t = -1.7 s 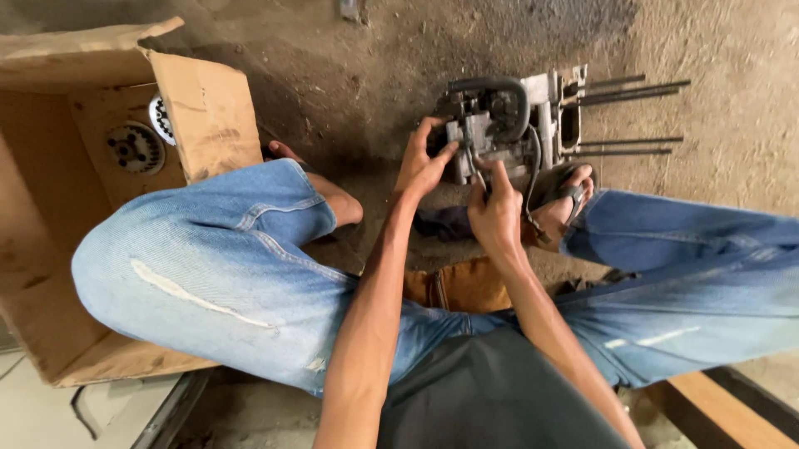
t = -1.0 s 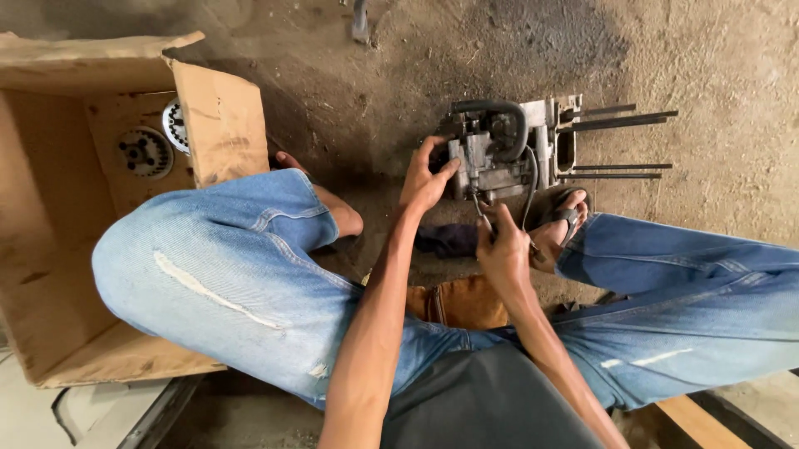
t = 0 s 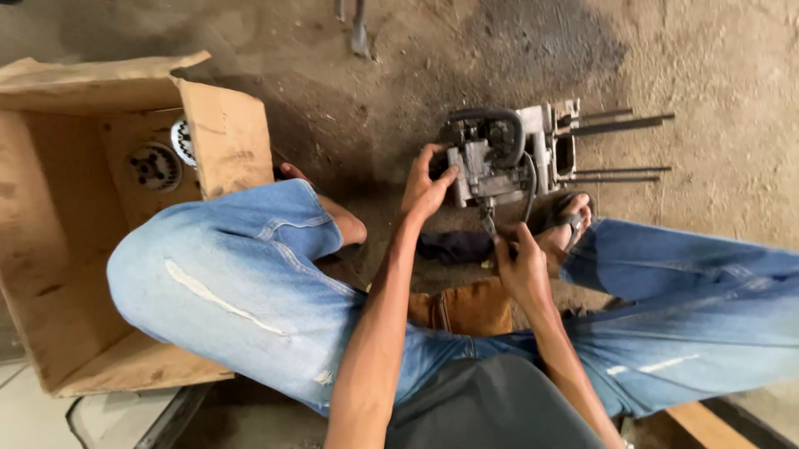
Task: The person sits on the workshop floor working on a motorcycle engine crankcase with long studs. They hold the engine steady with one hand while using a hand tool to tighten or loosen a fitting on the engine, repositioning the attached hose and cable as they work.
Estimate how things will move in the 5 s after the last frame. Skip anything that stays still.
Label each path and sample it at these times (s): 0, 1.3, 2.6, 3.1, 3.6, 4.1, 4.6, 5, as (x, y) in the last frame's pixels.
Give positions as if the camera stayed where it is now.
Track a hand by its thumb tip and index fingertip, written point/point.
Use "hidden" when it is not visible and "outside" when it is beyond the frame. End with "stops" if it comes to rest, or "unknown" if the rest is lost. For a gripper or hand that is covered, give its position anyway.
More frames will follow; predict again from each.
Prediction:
metal pliers: (496, 234) (477, 214) (494, 208) (496, 212) (491, 209) (487, 220) (491, 215) (485, 218)
right hand: (496, 231)/(499, 222) (481, 219)/(489, 210) (492, 210)/(498, 197) (491, 211)/(499, 196) (492, 211)/(501, 200) (485, 225)/(495, 218) (499, 215)/(507, 205) (486, 224)/(496, 219)

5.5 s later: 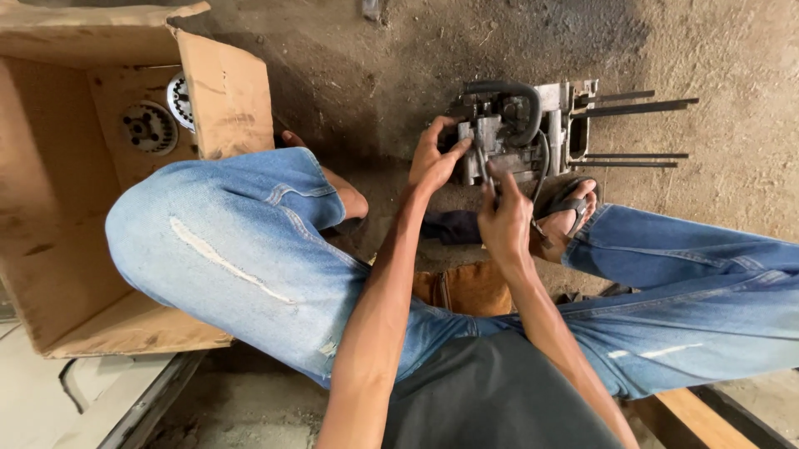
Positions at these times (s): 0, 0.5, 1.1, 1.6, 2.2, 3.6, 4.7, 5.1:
metal pliers: (486, 176) (487, 200) (486, 201) (486, 188) (487, 188) (485, 195) (486, 174) (487, 194)
right hand: (487, 190)/(491, 167) (489, 199)/(495, 186) (488, 210)/(489, 194) (487, 205)/(495, 186) (487, 203)/(496, 183) (486, 201)/(492, 188) (486, 184)/(493, 172) (488, 203)/(493, 185)

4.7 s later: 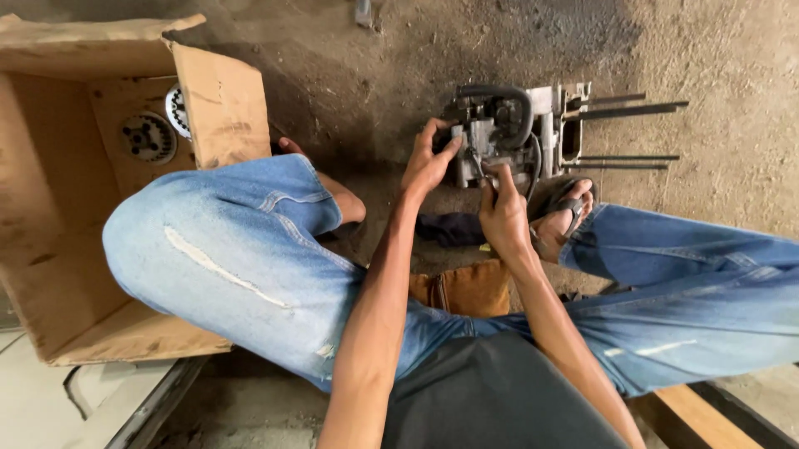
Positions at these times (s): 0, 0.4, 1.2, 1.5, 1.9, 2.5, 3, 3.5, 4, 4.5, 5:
metal pliers: (484, 176) (486, 196) (491, 206) (494, 201) (498, 174) (491, 183) (497, 196) (493, 198) (486, 190) (493, 194) (495, 198)
right hand: (485, 186)/(491, 174) (487, 205)/(492, 187) (495, 215)/(501, 203) (495, 205)/(505, 190) (499, 180)/(504, 172) (493, 193)/(495, 185) (493, 201)/(499, 180) (487, 196)/(487, 175) (486, 197)/(481, 177) (490, 193)/(489, 179) (489, 194)/(487, 179)

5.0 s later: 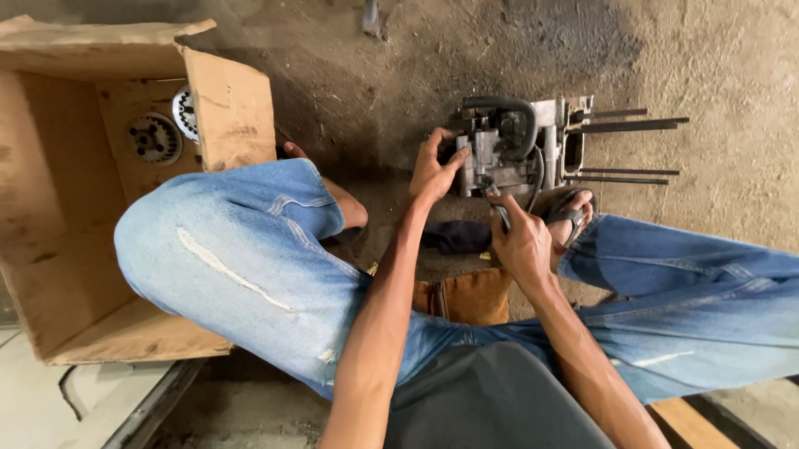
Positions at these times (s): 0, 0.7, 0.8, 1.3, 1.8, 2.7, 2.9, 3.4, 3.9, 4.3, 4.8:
metal pliers: (498, 208) (494, 203) (492, 204) (481, 189) (478, 193) (484, 194) (485, 192) (502, 217) (500, 198) (499, 205) (501, 192)
right hand: (493, 204)/(491, 189) (490, 208)/(488, 192) (490, 214)/(487, 197) (483, 209)/(477, 190) (475, 221)/(471, 199) (484, 214)/(477, 204) (484, 210)/(480, 200) (498, 227)/(496, 211) (499, 200)/(505, 190) (501, 207)/(509, 197) (503, 204)/(512, 196)

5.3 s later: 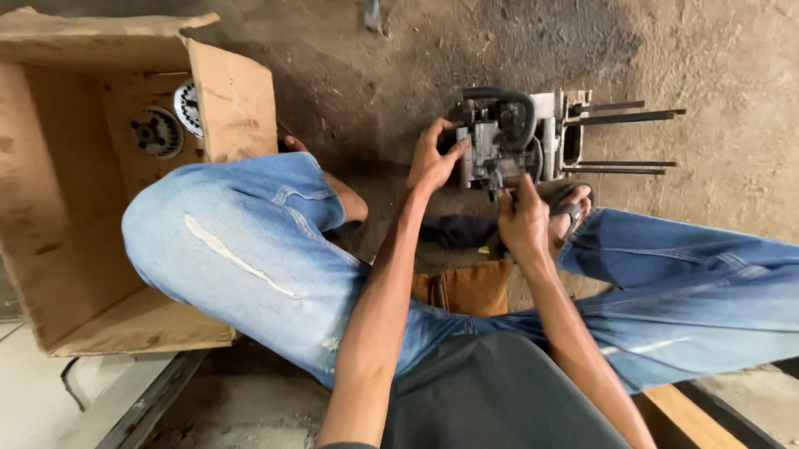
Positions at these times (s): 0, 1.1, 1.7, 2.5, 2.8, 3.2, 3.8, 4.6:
metal pliers: (503, 188) (491, 203) (485, 204) (500, 209) (481, 200) (483, 199) (485, 196) (484, 180)
left hand: (468, 141)/(453, 128) (484, 191)/(457, 140) (467, 162)/(455, 145) stops
right hand: (502, 199)/(513, 194) (489, 208)/(491, 183) (484, 204)/(489, 185) (500, 216)/(504, 199) (486, 203)/(487, 190) (488, 200)/(491, 190) (489, 201)/(494, 189) (487, 190)/(491, 181)

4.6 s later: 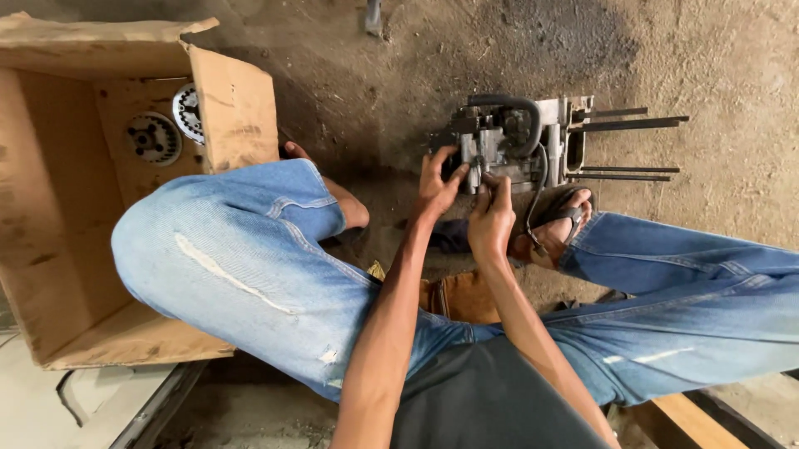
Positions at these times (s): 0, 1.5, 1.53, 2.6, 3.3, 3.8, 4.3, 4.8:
metal pliers: (483, 182) (479, 189) (478, 194) (479, 192) (491, 226) (484, 200) (482, 206) (496, 201)
left hand: (467, 165)/(456, 148) (463, 162)/(450, 147) (462, 162)/(450, 146) (462, 162)/(450, 143) (461, 163)/(446, 141) (468, 161)/(460, 127) stops
right hand: (486, 193)/(490, 184) (477, 197)/(484, 187) (478, 198)/(484, 188) (479, 198)/(486, 188) (491, 232)/(500, 229) (481, 205)/(489, 193) (479, 210)/(491, 192) (495, 215)/(500, 200)

